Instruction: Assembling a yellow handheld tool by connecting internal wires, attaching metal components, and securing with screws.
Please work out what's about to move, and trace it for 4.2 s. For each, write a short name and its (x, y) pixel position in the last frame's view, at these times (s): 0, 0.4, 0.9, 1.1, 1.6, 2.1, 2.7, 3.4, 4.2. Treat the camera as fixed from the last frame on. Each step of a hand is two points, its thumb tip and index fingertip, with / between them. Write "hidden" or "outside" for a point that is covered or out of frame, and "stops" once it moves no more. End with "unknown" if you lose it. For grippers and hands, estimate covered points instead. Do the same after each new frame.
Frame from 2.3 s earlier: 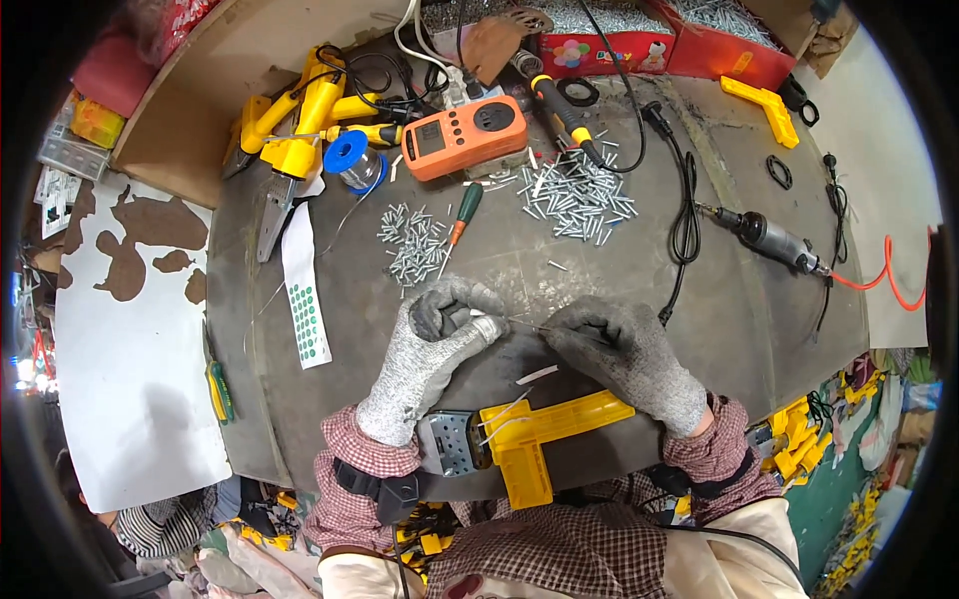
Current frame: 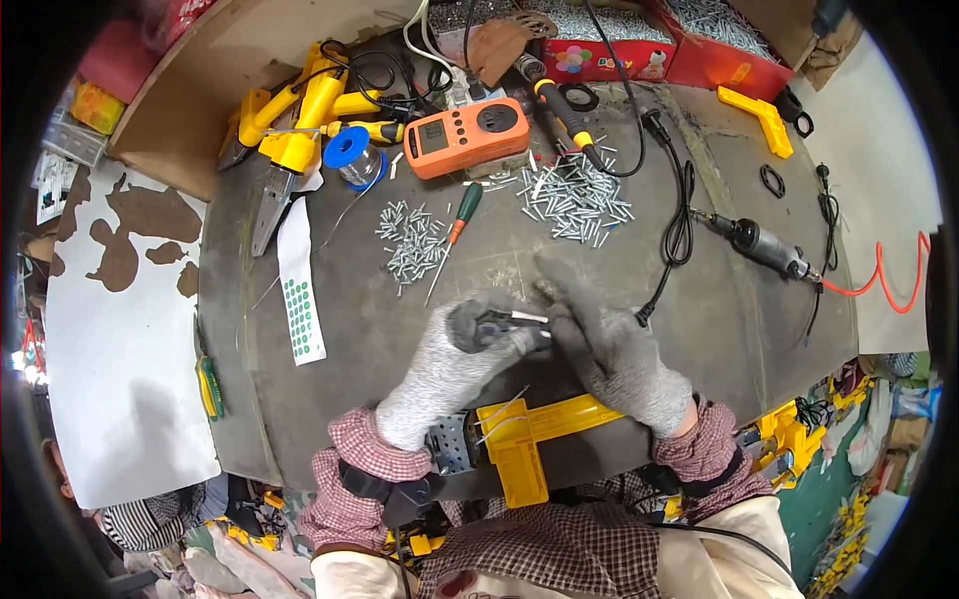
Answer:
black power cord: (677, 234) (682, 231) (695, 229) (705, 234) (685, 238) (672, 265) (688, 239) stops
white insulating sleeve: (529, 316) hidden hidden hidden (583, 306) (572, 333) hidden hidden hidden
short red wire: hidden hidden hidden hidden (542, 277) (542, 277) (542, 277) (527, 275) (550, 326)
left hand: (525, 335)/(522, 304) (486, 309)/(485, 300) (536, 150)/(538, 137) (527, 155)/(522, 138) (529, 329)/(526, 281) (535, 310)/(523, 305) (538, 317)/(531, 309) (501, 299)/(491, 289) (530, 347)/(527, 342)
right hand: (569, 324)/(554, 263) (549, 347)/(534, 317) (586, 336)/(573, 327) (587, 346)/(554, 315) (576, 326)/(562, 259) (575, 383)/(543, 332) (558, 331)/(544, 297) (579, 312)/(556, 306) (570, 311)/(560, 303)

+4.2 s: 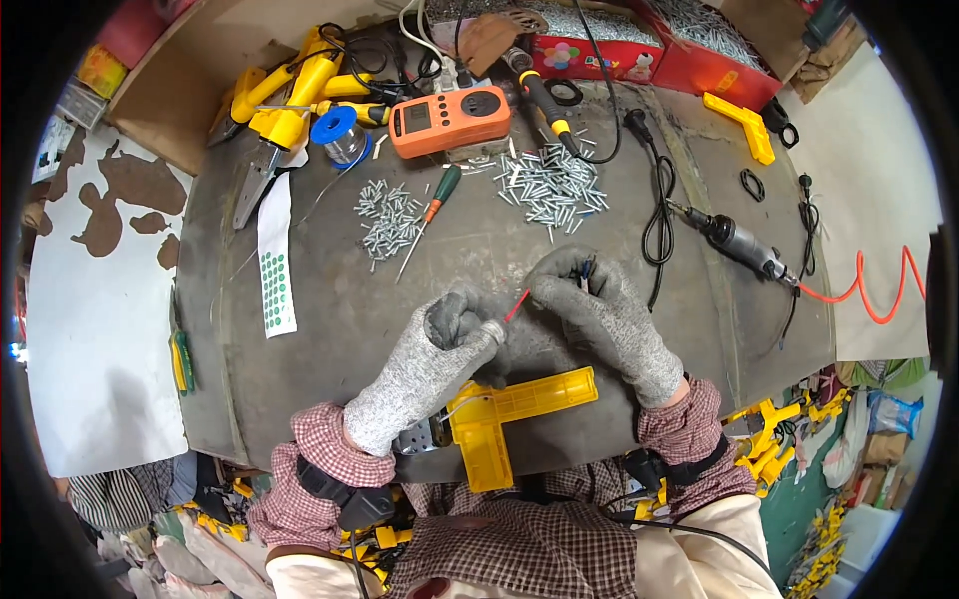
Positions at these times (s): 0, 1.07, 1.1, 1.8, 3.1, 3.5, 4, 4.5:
black power cord: (658, 232) (635, 244) (629, 244) (622, 248) (609, 250) (600, 263) (604, 268) (616, 263)
short red wire: (517, 305) (424, 431) (425, 428) (447, 371) hidden (431, 388) (442, 383) hidden
left hand: (497, 326)/(494, 323) (463, 416)/(456, 405) (458, 406)/(452, 400) (466, 372)/(457, 338) (470, 401)/(482, 394) (467, 393)/(459, 345) (473, 399)/(467, 317) (468, 393)/(500, 344)
right hand: (538, 292)/(529, 285) (495, 356)/(498, 340) (492, 355)/(493, 343) (504, 333)/(498, 339) (488, 368)/(486, 360) (484, 377)/(477, 363) (496, 391)/(488, 377) (486, 394)/(484, 361)

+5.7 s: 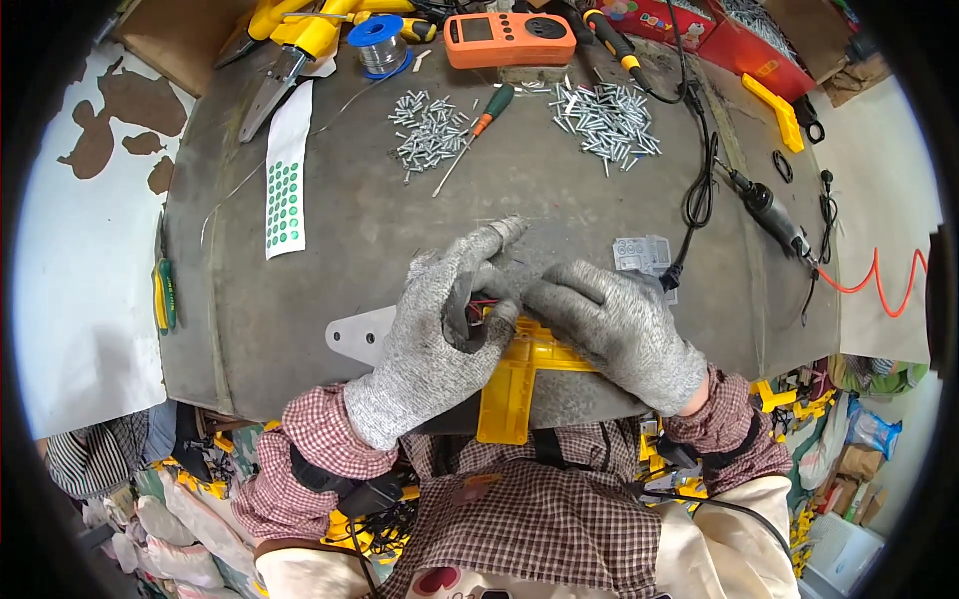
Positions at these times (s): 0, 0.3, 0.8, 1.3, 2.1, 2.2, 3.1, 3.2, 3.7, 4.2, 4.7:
black power cord: (697, 201) (698, 199) (706, 191) (682, 200) (676, 195) (676, 197) (673, 200) (669, 201) (662, 194) (683, 194) (687, 192)
short red wire: (484, 302) (499, 299) (506, 302) (535, 303) (507, 277) (508, 278) hidden hidden hidden hidden (513, 289)
sheet of green stickers: (286, 174) (286, 174) (286, 174) hidden hidden hidden hidden hidden hidden hidden (291, 130)
left hand: (499, 314)/(508, 283) (492, 315)/(514, 274) (490, 379)/(512, 347) (507, 354)/(527, 324) (507, 341)/(502, 291) (496, 337)/(497, 286) (513, 341)/(510, 296) (524, 344)/(516, 291) (500, 327)/(526, 292) (485, 330)/(502, 290) (334, 201)/(329, 182)
right hand: (549, 322)/(537, 298) (533, 308)/(534, 300) (528, 298)/(524, 289) (581, 358)/(566, 318) (546, 316)/(534, 298) (544, 328)/(537, 304) (537, 329)/(525, 303) (537, 340)/(526, 307) (532, 324)/(522, 297) (530, 333)/(520, 295) (539, 307)/(540, 294)

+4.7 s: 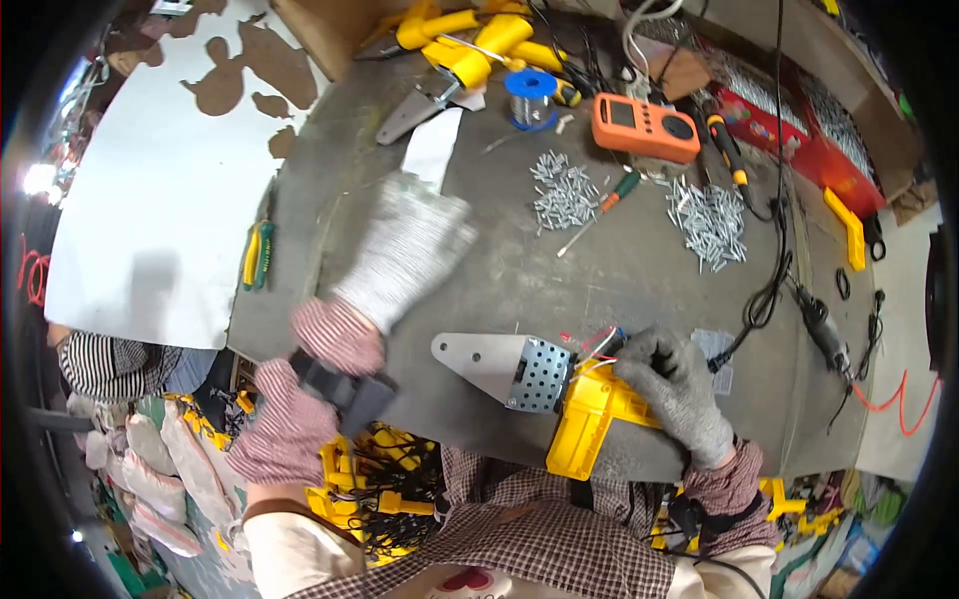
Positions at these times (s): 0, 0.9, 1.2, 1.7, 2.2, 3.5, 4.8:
sheet of green stickers: (430, 153) (382, 178) (382, 178) (521, 250) (554, 233) stops
strand of solder wire: (499, 142) (434, 158) (435, 162) (554, 192) (627, 331) (625, 337) (631, 314)
black and orange soldering iron: (727, 148) (727, 148) (716, 131) (791, 222) (732, 267) (716, 275) (735, 264)
left hand: (457, 230)/(456, 212) (313, 234)/(307, 199) (314, 250)/(326, 224) (518, 347)/(539, 322) (581, 350)/(616, 320) (581, 360)/(618, 332) (590, 329)/(609, 313)
right hand: (618, 371)/(621, 361) (718, 177)/(728, 156) (711, 161)/(719, 115) (827, 167)/(801, 166) (755, 220)/(729, 230) (737, 228)/(715, 239) (758, 222)/(742, 249)

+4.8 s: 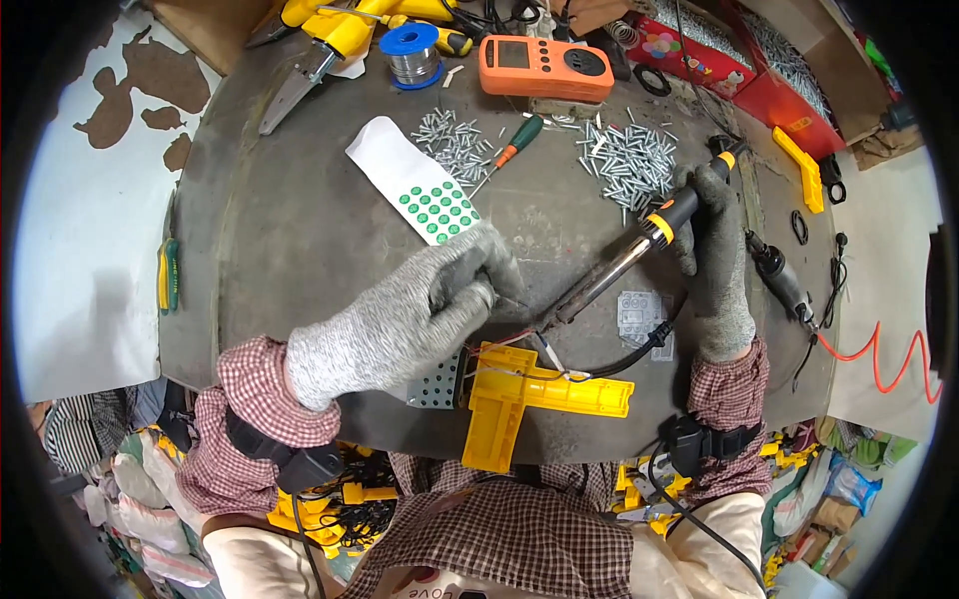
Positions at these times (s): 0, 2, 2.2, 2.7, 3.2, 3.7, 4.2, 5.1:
yellow tool body with metal plate: (496, 383) (496, 383) (496, 383) (496, 383) (496, 383) (496, 383) (496, 383) (529, 382)
black power cord: (662, 329) (662, 329) (662, 329) (662, 329) (698, 262) (726, 251) (707, 241) (709, 235)
sheet of green stickers: (415, 186) (415, 186) (372, 156) (336, 161) stops
strand of solder wire: (511, 304) (446, 119) (435, 120) (411, 123) (388, 127) stops
black and orange soldering iron: (670, 217) (709, 148) (790, 135) (700, 78) (596, 48) (644, 69) stops
left hand: (490, 310)/(512, 287) (506, 361)/(505, 333) (403, 268)/(398, 247) (516, 387)/(512, 362) (592, 365)/(604, 326) (514, 369)/(525, 342) (503, 381)/(525, 348) (505, 396)/(524, 381)
right hand: (698, 166)/(680, 198) (736, 162)/(720, 138) (814, 160)/(804, 128) (684, 87)/(696, 62) (617, 108)/(614, 87) (603, 365)/(594, 352) (567, 366)/(574, 351) (552, 328)/(559, 305)

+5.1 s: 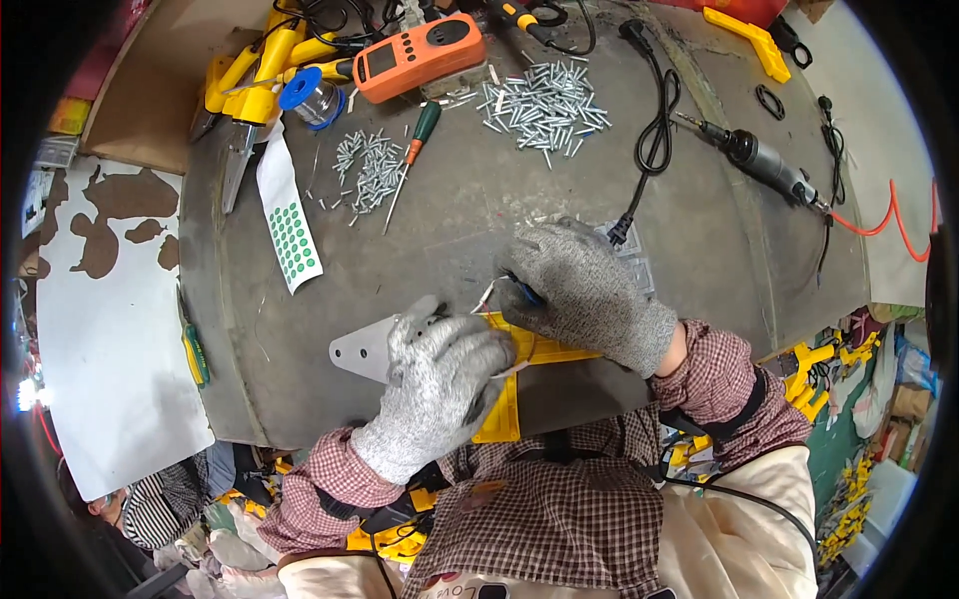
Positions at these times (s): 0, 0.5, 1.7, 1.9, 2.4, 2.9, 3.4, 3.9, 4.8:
yellow tool body with metal plate: (505, 356) (449, 320) (465, 385) (426, 321) (459, 340) (460, 319) (455, 323) (460, 323) (462, 319)
black power cord: (653, 144) (662, 117) (662, 117) (662, 117) (660, 180) (654, 196) (631, 208) (678, 182) (678, 182)
green and orange screwdriver: (414, 151) (414, 151) (448, 165) (453, 167) (456, 175) stops
yellow plastic housing cover: (755, 39) (755, 39) (755, 39) (755, 39) (755, 39) (755, 39) (755, 39) (793, 47) (775, 260)
left hand: (490, 375)/(499, 356) (456, 380)/(451, 346) (564, 224)/(517, 70) (477, 379)/(459, 307) (454, 339)/(446, 309) (475, 369)/(473, 342) (493, 386)/(478, 354) (518, 407)/(491, 348) (522, 404)/(483, 346)
right hand: (512, 296)/(514, 272) (420, 135)/(401, 130) (464, 297)/(436, 248) (491, 185)/(480, 140) (613, 288)/(575, 258) (601, 296)/(577, 269) (503, 329)/(456, 309) (740, 32)/(734, 17) (697, 207)/(692, 157)

